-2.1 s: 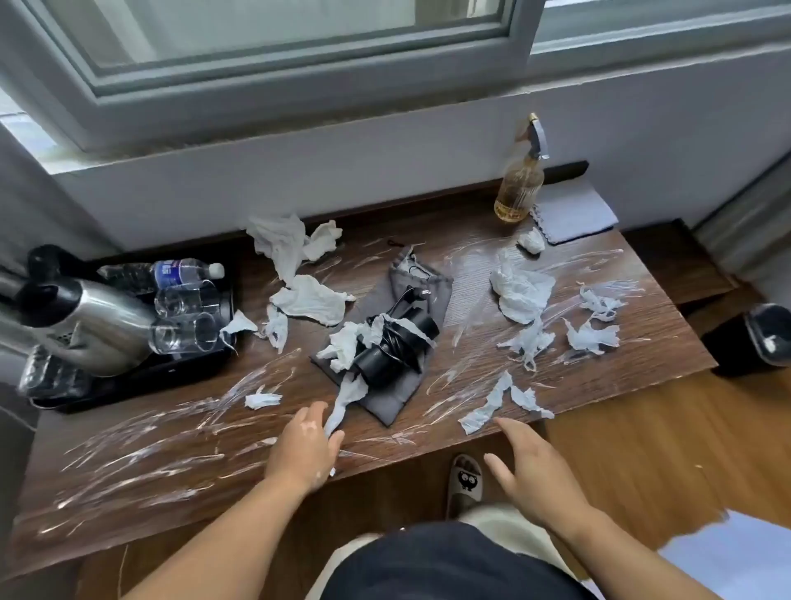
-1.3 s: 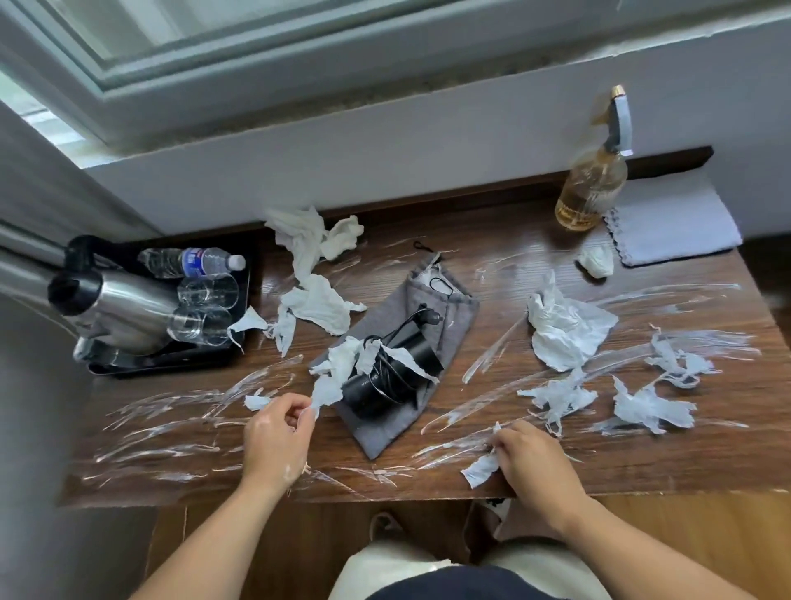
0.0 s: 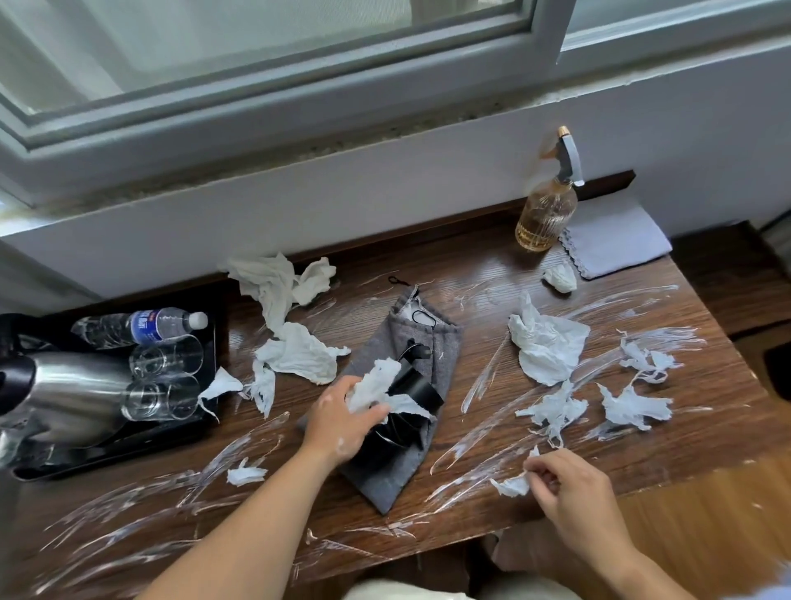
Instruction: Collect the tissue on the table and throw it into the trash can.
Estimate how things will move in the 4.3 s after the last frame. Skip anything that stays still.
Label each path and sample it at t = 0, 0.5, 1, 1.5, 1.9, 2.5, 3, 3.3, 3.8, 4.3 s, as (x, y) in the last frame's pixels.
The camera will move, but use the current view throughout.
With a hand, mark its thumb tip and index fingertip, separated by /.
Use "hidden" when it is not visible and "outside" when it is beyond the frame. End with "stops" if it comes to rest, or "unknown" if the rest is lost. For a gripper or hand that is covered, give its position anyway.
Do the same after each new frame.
torn white tissue: (377, 386) (316, 384) (353, 393) (353, 367) (473, 384) (524, 364) hidden hidden hidden hidden
white tissue strip: (515, 482) (509, 475) (517, 463) (547, 437) (531, 424) hidden hidden hidden hidden hidden
ragged white tissue: (634, 407) (634, 407) (634, 407) (634, 407) (634, 407) (618, 411) (655, 376) (637, 372) (615, 348) (552, 282)
large crumpled white tissue: (548, 341) (548, 341) (548, 341) (548, 341) (548, 341) (548, 341) (552, 342) (555, 340) (549, 351) (515, 353)
small white tissue wad: (560, 276) (560, 276) (560, 276) (560, 276) (560, 276) (560, 276) (560, 276) (560, 276) (560, 276) (541, 277)
left hand: (386, 403)/(365, 384) (307, 402)/(313, 386) (353, 404)/(351, 380) (354, 381)/(363, 361) (477, 399)/(489, 381) (550, 373)/(540, 361) (562, 350)/(531, 316) (591, 374)/(549, 316) (556, 363)/(531, 329) (537, 375)/(522, 350)
right hand: (530, 490)/(526, 480) (525, 484)/(521, 471) (536, 465)/(533, 455) (569, 429)/(566, 424) (540, 412)/(549, 387) (617, 410)/(625, 391) (652, 376)/(654, 354) (635, 379)/(642, 344) (616, 351)/(614, 329) (556, 287)/(553, 263)

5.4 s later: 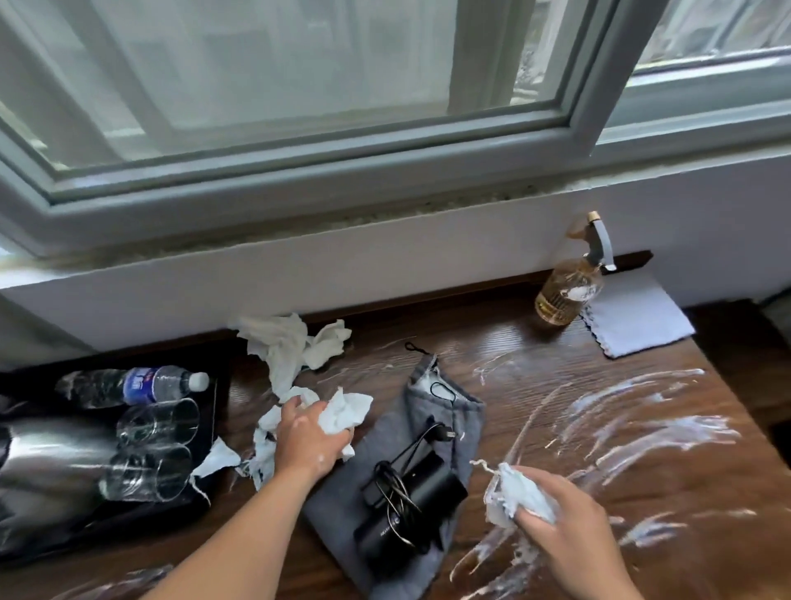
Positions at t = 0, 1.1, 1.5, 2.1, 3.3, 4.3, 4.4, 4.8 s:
ragged white tissue: (517, 495) outside outside outside outside outside outside outside
large crumpled white tissue: (342, 412) (532, 514) (748, 595) outside outside outside outside outside
left hand: (348, 429)/(328, 408) (541, 540)/(533, 508) outside/(756, 560) outside outside outside outside outside
right hand: (511, 519)/(505, 480) outside/(625, 573) outside outside outside outside outside outside

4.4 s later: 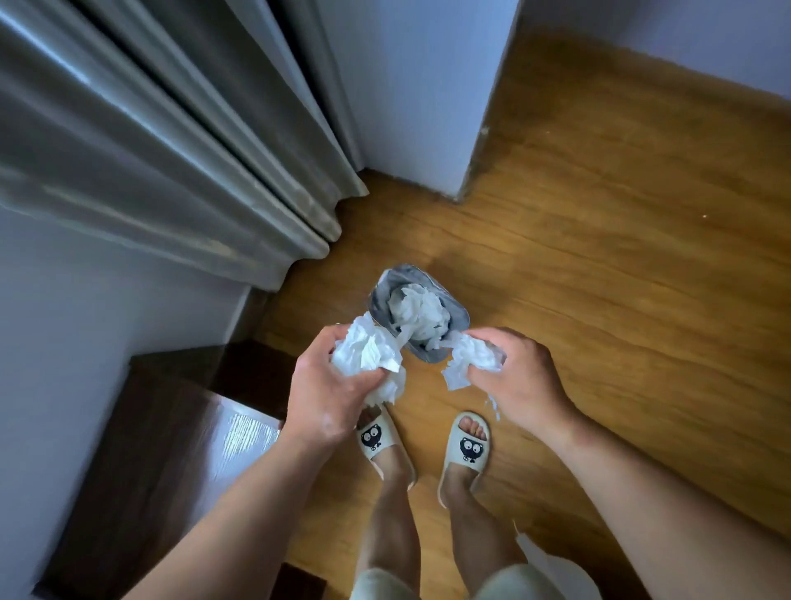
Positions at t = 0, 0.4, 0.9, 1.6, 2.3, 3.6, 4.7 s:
ragged white tissue: (471, 358) (426, 322) (424, 320) hidden hidden hidden hidden
large crumpled white tissue: (368, 353) (369, 328) (374, 330) (414, 306) (417, 313) hidden hidden
left hand: (383, 372)/(362, 344) (379, 341)/(361, 316) (383, 343)/(365, 318) (414, 320)/(403, 294) (389, 338)/(372, 316) outside outside
right hand: (472, 374)/(460, 338) (427, 333)/(425, 311) (442, 335)/(437, 308) (456, 336)/(454, 326) (460, 373)/(473, 348) outside outside

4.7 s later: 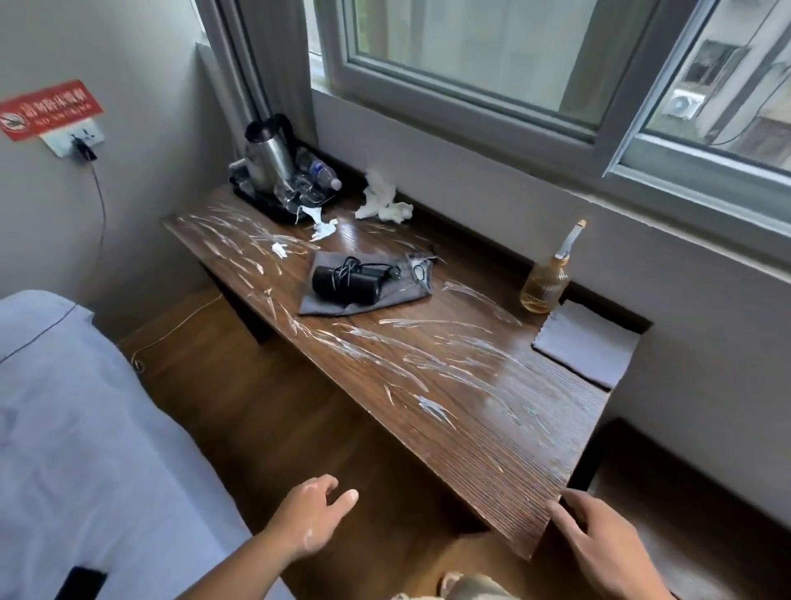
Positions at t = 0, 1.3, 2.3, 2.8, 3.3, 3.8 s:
triangular white tissue scrap: (310, 214) (310, 214) (310, 214) (316, 212) (317, 222) (346, 208)
narrow crumpled white tissue: (324, 229) (324, 229) (324, 229) (324, 229) (324, 227) (352, 228)
left hand: (351, 487)/(337, 479) (275, 272)/(272, 274) (279, 252)/(285, 253) (305, 204)/(306, 206) (308, 210)/(308, 212) (336, 193)/(341, 194)
right hand: (545, 504)/(557, 491) (366, 300)/(385, 304) (305, 263)/(314, 259) (306, 227)/(314, 225) (316, 224)/(328, 219) (354, 221)/(354, 226)

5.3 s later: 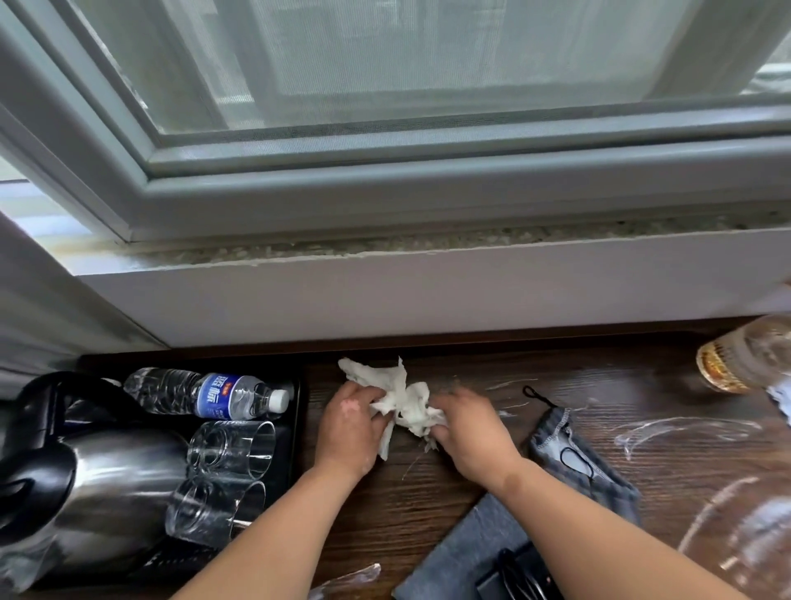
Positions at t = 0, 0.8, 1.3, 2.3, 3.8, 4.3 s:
long crumpled white tissue: (383, 386) outside outside (421, 541) outside outside
rounded crumpled white tissue: (421, 411) outside outside outside outside outside
left hand: (391, 414)/(385, 395) outside outside (409, 549)/(401, 533) outside outside
right hand: (434, 424)/(428, 410) outside outside outside outside outside

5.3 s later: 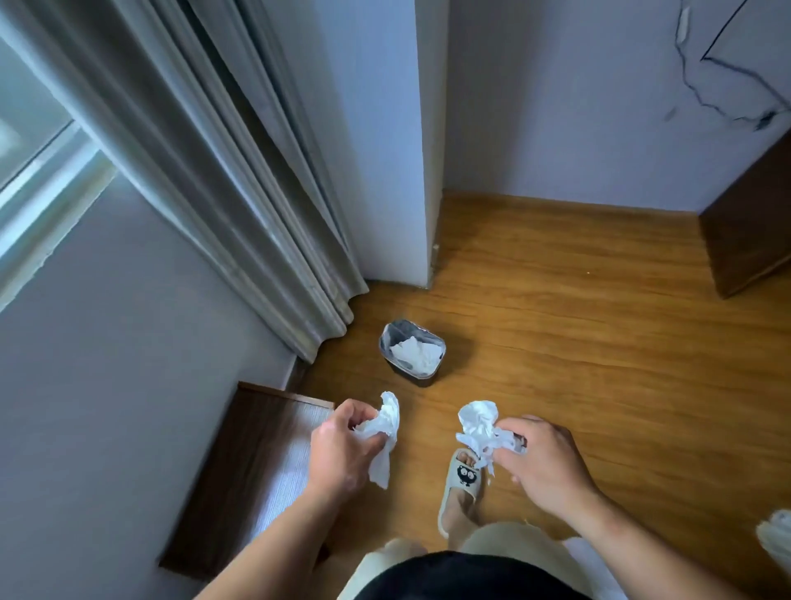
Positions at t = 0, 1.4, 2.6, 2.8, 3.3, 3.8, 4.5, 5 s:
long crumpled white tissue: (382, 435) (404, 329) (386, 313) hidden hidden hidden hidden hidden
rounded crumpled white tissue: (483, 430) (434, 346) (402, 321) hidden hidden hidden hidden hidden
left hand: (384, 434)/(375, 419) (405, 333)/(397, 328) (358, 348)/(350, 347) (341, 339)/(332, 344) (296, 384)/(282, 386) outside outside outside
right hand: (493, 452)/(493, 428) (437, 351)/(438, 345) (433, 335)/(439, 323) (426, 322)/(433, 309) (411, 334)/(420, 319) (387, 434)/(385, 406) outside outside

